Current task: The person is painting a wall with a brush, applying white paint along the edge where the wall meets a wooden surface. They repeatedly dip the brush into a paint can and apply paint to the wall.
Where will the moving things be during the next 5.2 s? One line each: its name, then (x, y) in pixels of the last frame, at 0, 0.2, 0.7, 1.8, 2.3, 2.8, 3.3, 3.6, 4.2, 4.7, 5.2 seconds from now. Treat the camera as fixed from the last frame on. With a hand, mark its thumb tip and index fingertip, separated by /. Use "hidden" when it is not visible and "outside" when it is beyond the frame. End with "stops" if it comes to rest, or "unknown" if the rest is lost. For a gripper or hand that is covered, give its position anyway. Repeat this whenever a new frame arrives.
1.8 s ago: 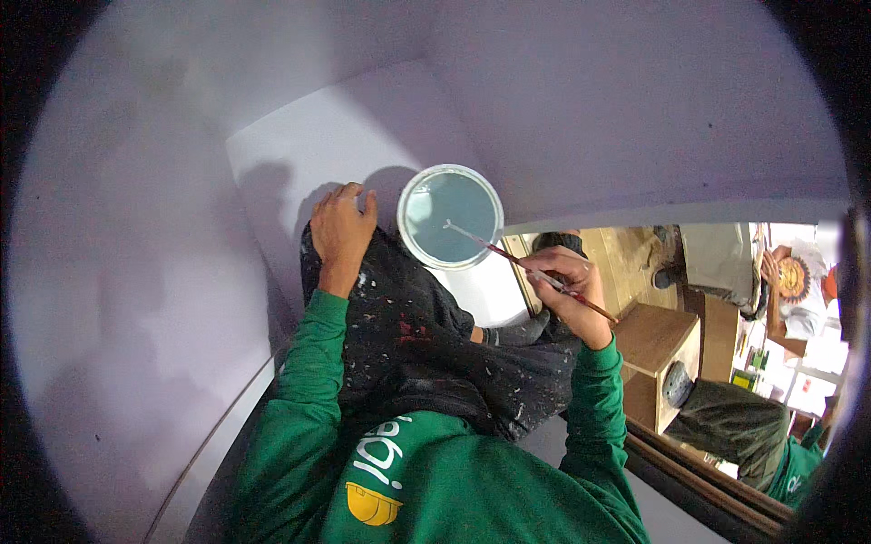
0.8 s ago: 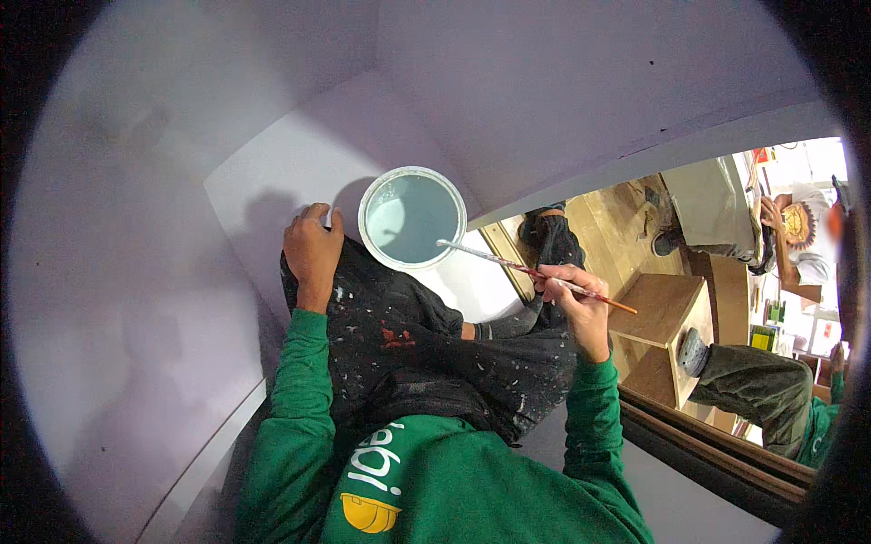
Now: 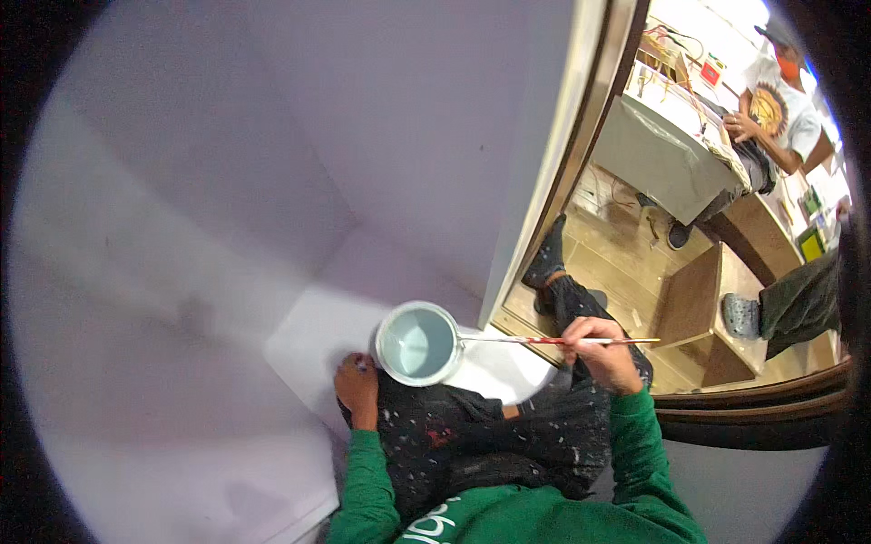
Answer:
thin red and white paintbrush: (555, 341) (609, 297) (663, 56) (648, 22) (644, 24) (639, 11) (623, 77) (636, 55) (635, 82) (642, 74) (628, 118)
right hand: (576, 340)/(569, 344) (659, 288)/(637, 281) (713, 85)/(681, 59) (689, 31)/(653, 17) (683, 31)/(650, 16) (681, 22)/(645, 7) (658, 70)/(631, 64) (673, 62)/(643, 51) (670, 83)/(639, 77) (677, 80)/(646, 70) (650, 111)/(628, 109)

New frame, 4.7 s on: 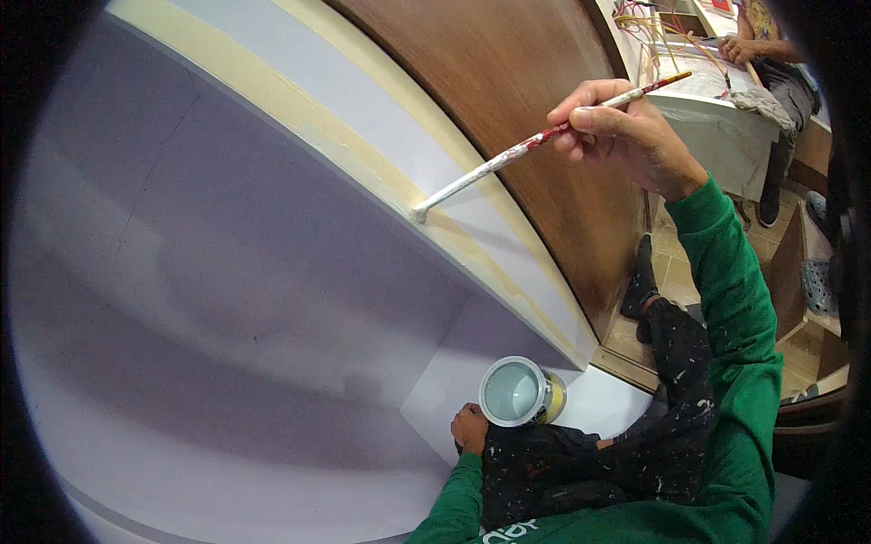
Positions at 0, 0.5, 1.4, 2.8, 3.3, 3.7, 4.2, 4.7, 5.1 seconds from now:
thin red and white paintbrush: (547, 136) (567, 177) (459, 8) (593, 225) (587, 219) (581, 205) (576, 205) (598, 253) (599, 250)
right hand: (578, 117)/(554, 125) (582, 159)/(569, 165) outside (600, 215)/(588, 217) (602, 205)/(588, 209) (598, 197)/(581, 199) (597, 195)/(579, 198) (609, 242)/(596, 243) (610, 243)/(598, 242)

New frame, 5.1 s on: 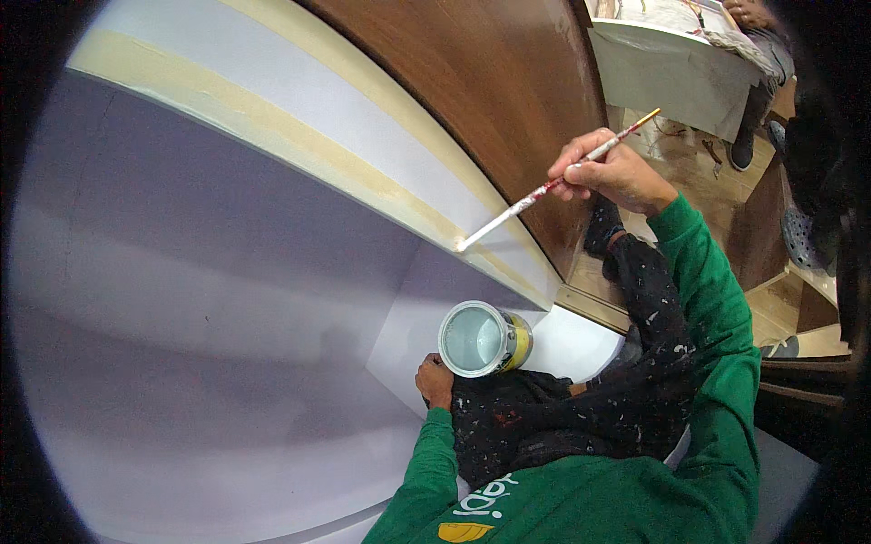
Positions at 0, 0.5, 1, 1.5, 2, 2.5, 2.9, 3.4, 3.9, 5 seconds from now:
thin red and white paintbrush: (555, 182) (584, 221) (609, 358) (501, 340) (497, 334) (506, 343) (542, 356) (554, 352) (560, 345) (556, 219)
right hand: (568, 173)/(553, 173) (602, 214)/(588, 214) (623, 354)/(612, 350) (499, 347)/(498, 339) (495, 337)/(494, 333) (501, 353)/(495, 347) (547, 364)/(535, 358) (552, 361)/(540, 351) (551, 353)/(542, 345) (607, 229)/(564, 215)

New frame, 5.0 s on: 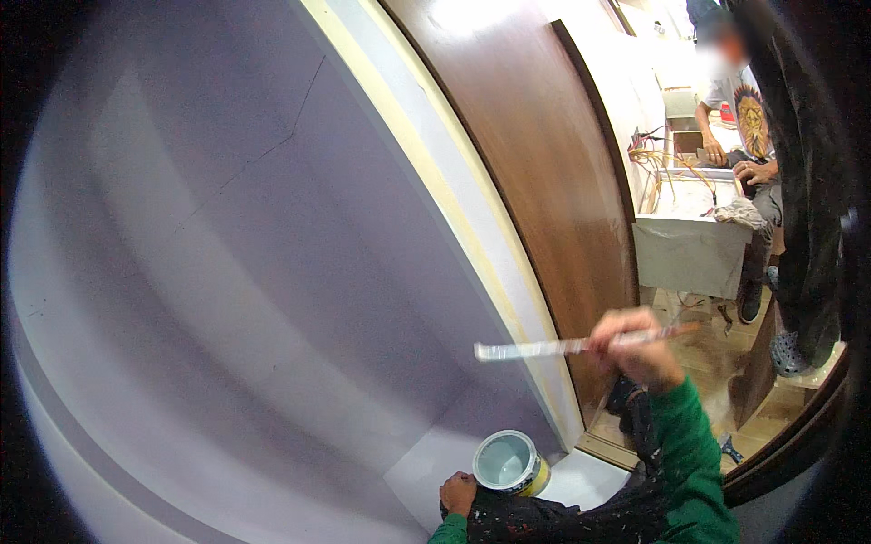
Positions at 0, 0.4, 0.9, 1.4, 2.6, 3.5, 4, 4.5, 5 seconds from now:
thin red and white paintbrush: (588, 344) (521, 110) (503, 102) (481, 57) (470, 48) (483, 66) (515, 129) (512, 117) (521, 134)
right hand: (612, 348)/(592, 343) (560, 109)/(529, 105) (538, 91)/(508, 96) (515, 53)/(484, 56) (498, 41)/(475, 44) (514, 58)/(489, 63) (544, 113)/(521, 122) (539, 105)/(516, 113) (546, 122)/(527, 133)

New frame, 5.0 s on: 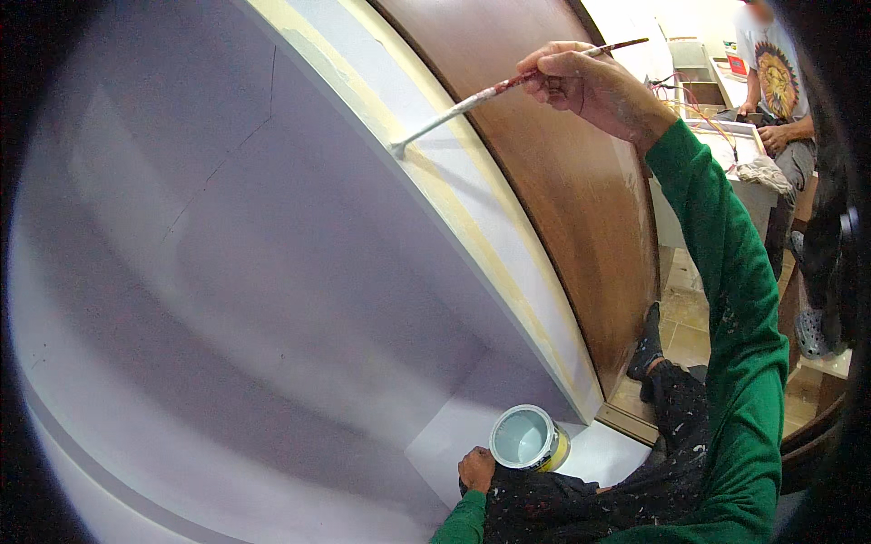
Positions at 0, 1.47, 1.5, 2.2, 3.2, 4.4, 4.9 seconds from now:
thin red and white paintbrush: (517, 80) outside outside outside (460, 5) (515, 93) (642, 238)
left hand: (486, 452)/(484, 454) (487, 452)/(484, 455) (487, 453)/(485, 456) (488, 450)/(486, 453) (489, 450)/(486, 452) (487, 449)/(485, 452) (404, 374)/(399, 364)
right hand: (546, 64)/(524, 78) outside outside outside outside (543, 69)/(520, 85) (675, 216)/(661, 235)

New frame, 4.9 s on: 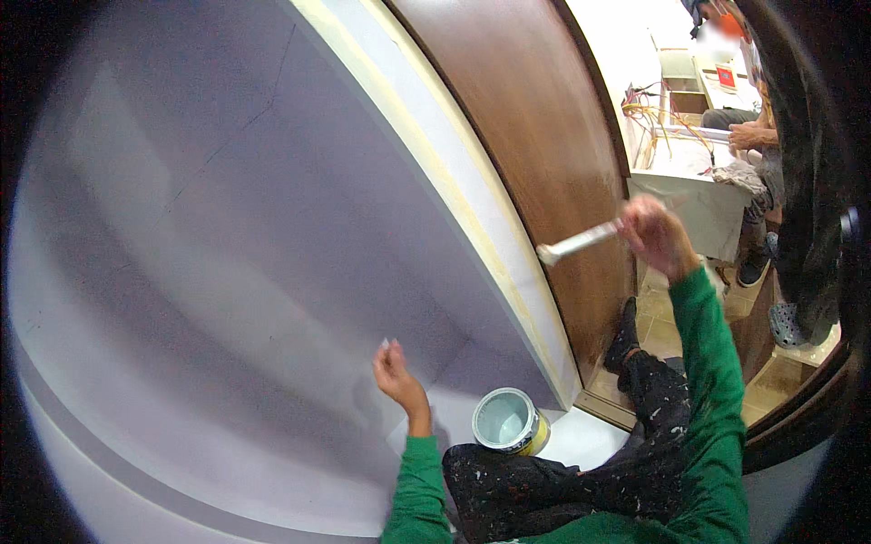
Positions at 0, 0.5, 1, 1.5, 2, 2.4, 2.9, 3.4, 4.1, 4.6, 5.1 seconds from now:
thin red and white paintbrush: (615, 226) (662, 387) (660, 386) (661, 388) (659, 389) (658, 391) (658, 392) (659, 392) (660, 364) (662, 298) (539, 179)
left hand: (391, 354)/(386, 345) (286, 54)/outside (302, 84)/(296, 11) (323, 111)/(325, 38) (371, 178)/(386, 120) (402, 213)/(420, 174) (423, 236)/(451, 217) (431, 258)/(471, 243) (430, 372)/(399, 359) (476, 446)/(471, 447) (472, 445)/(465, 445)
right hand: (646, 207)/(633, 224) (675, 383)/(668, 384) (670, 383)/(665, 384) (670, 385)/(666, 386) (671, 387)/(666, 388) (670, 390)/(665, 389) (671, 390)/(665, 390) (671, 388)/(665, 390) (676, 363)/(666, 360) (690, 316)/(670, 290) (565, 205)/(545, 159)

